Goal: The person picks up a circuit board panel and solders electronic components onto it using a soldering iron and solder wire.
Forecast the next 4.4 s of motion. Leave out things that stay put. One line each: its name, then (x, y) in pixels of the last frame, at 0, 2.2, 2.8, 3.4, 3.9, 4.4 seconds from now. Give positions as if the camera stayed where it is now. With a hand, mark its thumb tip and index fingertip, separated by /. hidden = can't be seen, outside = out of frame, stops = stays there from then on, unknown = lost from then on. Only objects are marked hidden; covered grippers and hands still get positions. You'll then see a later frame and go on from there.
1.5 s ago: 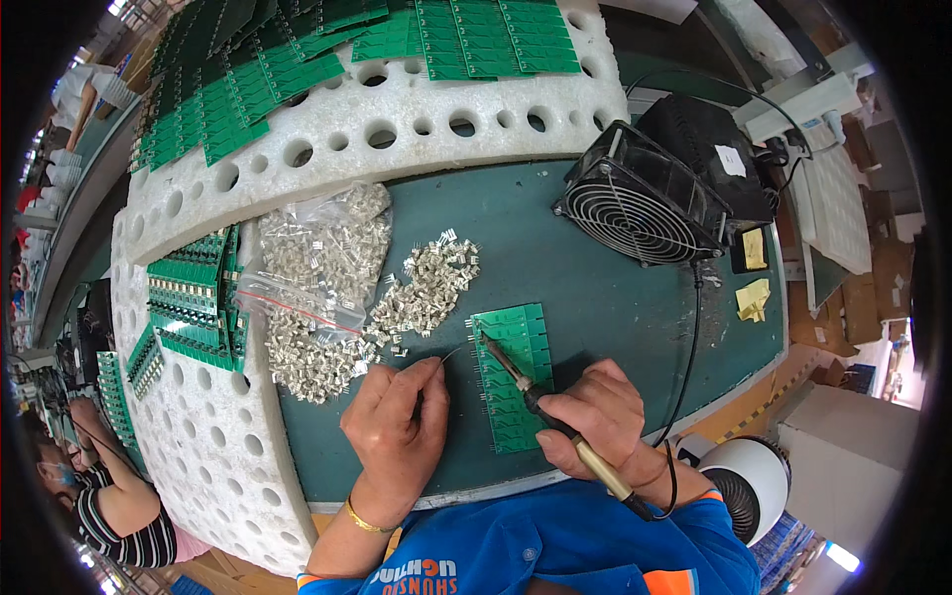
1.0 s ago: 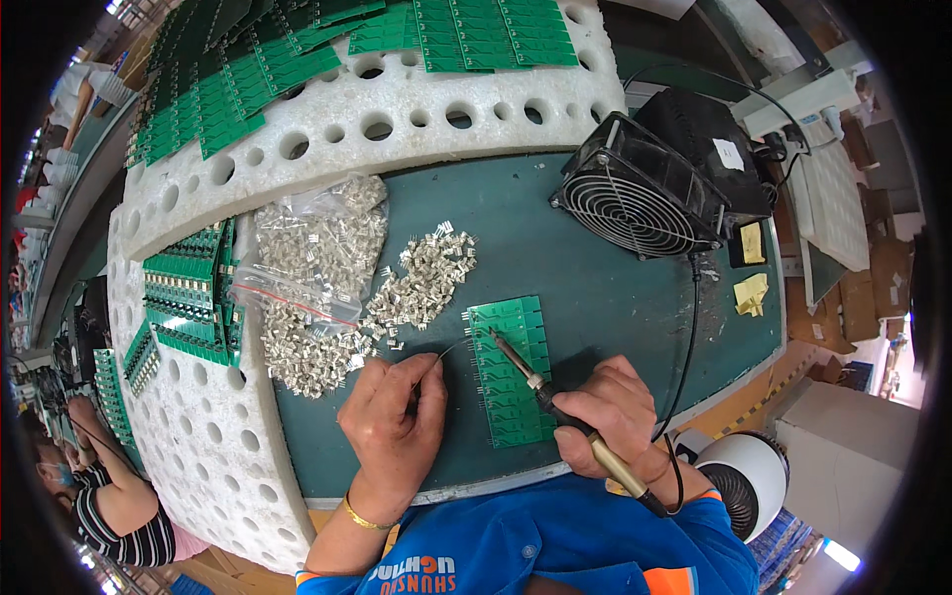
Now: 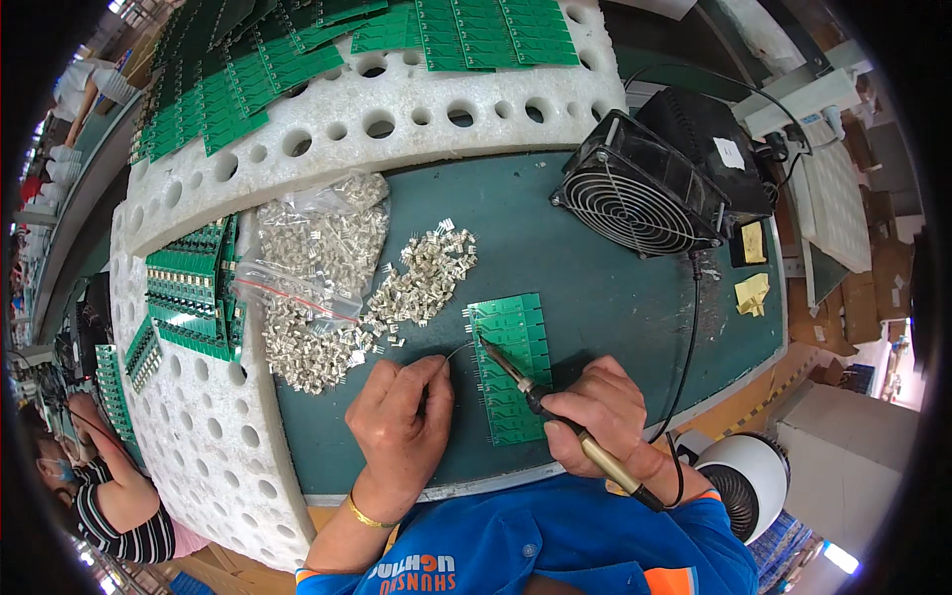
left hand: (438, 368)/(438, 360) (445, 375)/(445, 368) (442, 374)/(444, 366) (443, 376)/(436, 384) stops

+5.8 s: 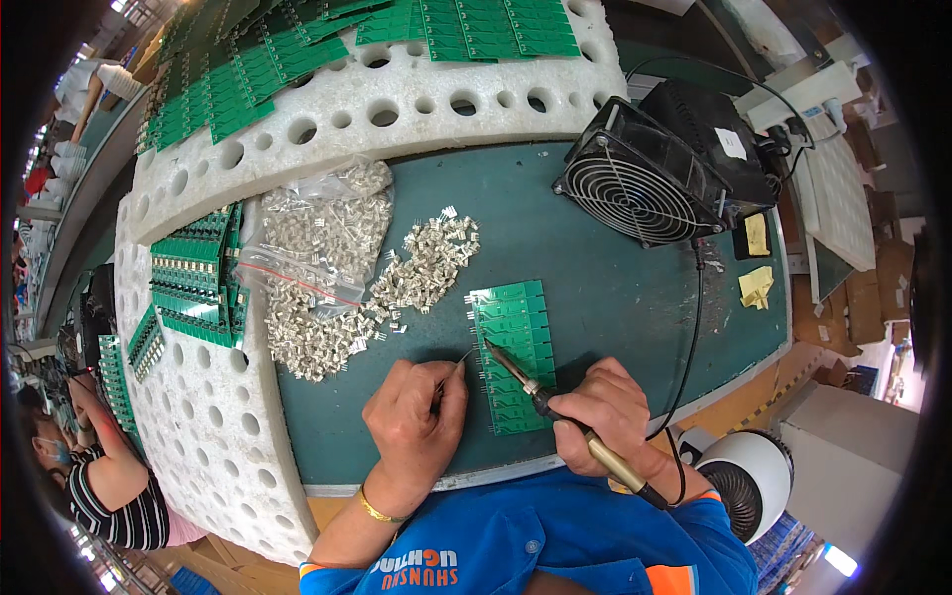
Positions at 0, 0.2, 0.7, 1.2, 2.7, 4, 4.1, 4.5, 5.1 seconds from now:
soldering iron with gold and black handle: (571, 421) (571, 422) (567, 434) (563, 440) (579, 437) (571, 434) (571, 433) (571, 435) (569, 441)
right hand: (552, 416)/(555, 401) (550, 419)/(555, 403) (541, 433)/(550, 410) (534, 455)/(548, 414) (550, 460)/(561, 412) (548, 429)/(556, 416) (548, 429)/(556, 416) (548, 432)/(555, 415) (542, 437)/(551, 420)

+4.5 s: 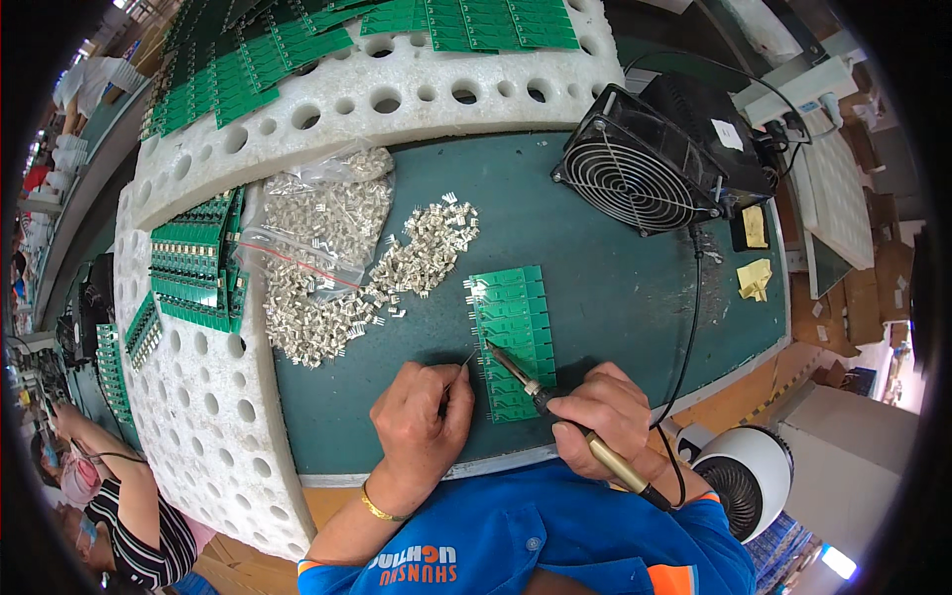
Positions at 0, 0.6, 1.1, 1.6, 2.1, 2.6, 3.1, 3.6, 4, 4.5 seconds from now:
soldering iron with gold and black handle: (571, 422) (568, 429) (567, 432) (564, 440) (567, 436) (564, 439) (561, 442) (560, 444) (563, 447) (576, 443)
thin solder wire: (464, 364) (466, 365) (467, 367) (468, 367) (467, 365) (469, 363) (471, 366) (470, 365) (467, 365) (443, 369)
left hand: (458, 370)/(455, 378) (461, 369)/(458, 377) (461, 371)/(458, 379) (462, 372)/(459, 380) (462, 369)/(459, 377) (463, 368)/(460, 375) (465, 372)/(462, 379) (467, 370)/(460, 378) (462, 370)/(459, 377) (441, 373)/(426, 385)
right hand: (547, 420)/(555, 402) (542, 426)/(550, 406) (540, 432)/(551, 410) (536, 447)/(548, 413) (537, 440)/(548, 410) unknown

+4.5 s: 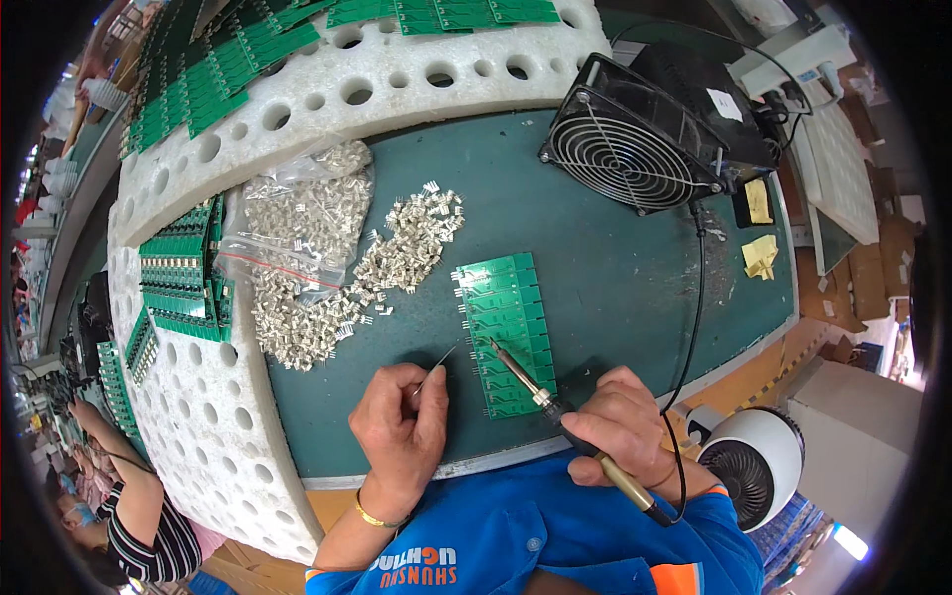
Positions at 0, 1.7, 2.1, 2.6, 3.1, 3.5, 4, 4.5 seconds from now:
soldering iron with gold and black handle: (579, 437) (597, 427) (585, 424) (582, 423) (578, 423) (578, 424) (575, 429) (568, 442)
thin solder wire: (439, 364) (452, 374) (461, 371) (465, 371) (465, 373) stops
left hand: (438, 369)/(423, 381) (449, 381)/(447, 379) (456, 383)/(457, 383) stops
right hand: (549, 471)/(560, 419) (567, 447)/(577, 417) (559, 430)/(568, 411) (556, 425)/(562, 409) (552, 422)/(560, 408) (552, 425)/(558, 411) (549, 432)/(559, 414) (536, 460)/(552, 420)

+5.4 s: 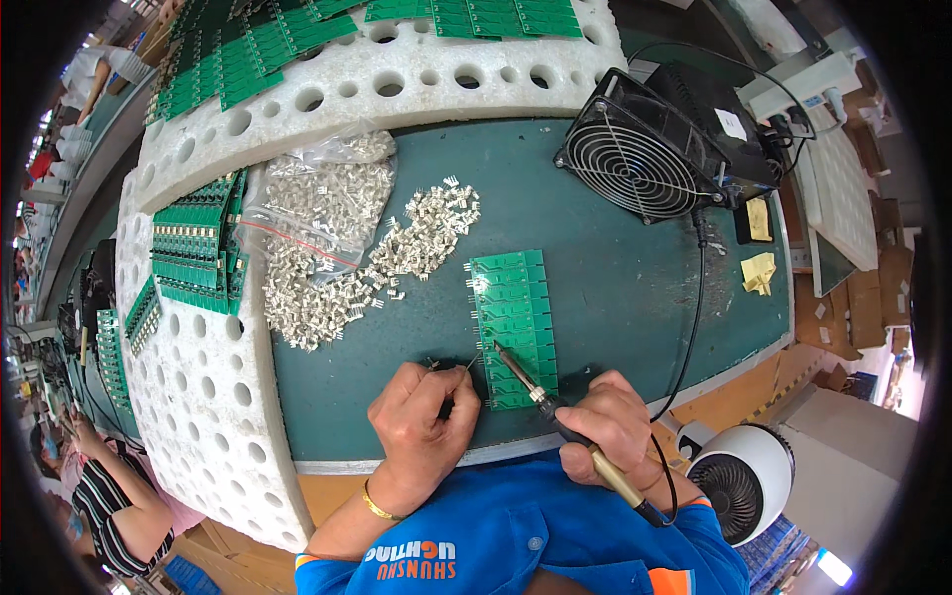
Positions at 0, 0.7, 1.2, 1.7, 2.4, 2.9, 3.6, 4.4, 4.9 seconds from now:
soldering iron with gold and black handle: (577, 434) (571, 433) (569, 435) (563, 441) (567, 435) (563, 442) (561, 445) (562, 446) (572, 441)
right hand: (542, 457)/(559, 412) (540, 442)/(554, 410) (540, 444)/(555, 413) (528, 462)/(546, 420) (540, 442)/(552, 412) (534, 455)/(547, 420) (524, 465)/(546, 424) (530, 465)/(547, 423) (544, 461)/(559, 419)

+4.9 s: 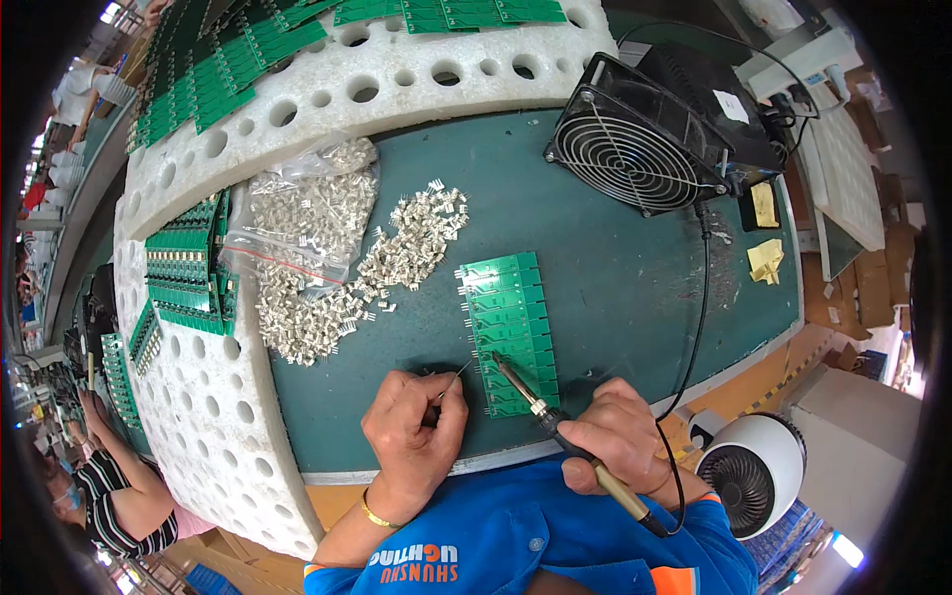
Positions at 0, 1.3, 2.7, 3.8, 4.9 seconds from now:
soldering iron with gold and black handle: (574, 448) (574, 448) (620, 386) (585, 439) (584, 435)
thin solder wire: (457, 375) (456, 374) (491, 392) (466, 376) (471, 376)
left hand: (451, 382)/(454, 382) (448, 383)/(451, 378) (492, 407)/(472, 396) (462, 384)/(453, 390) (467, 386)/(460, 391)
right hand: (546, 469)/(560, 425) (551, 455)/(558, 428) (591, 391)/(587, 378) (564, 451)/(567, 423) (565, 440)/(564, 421)

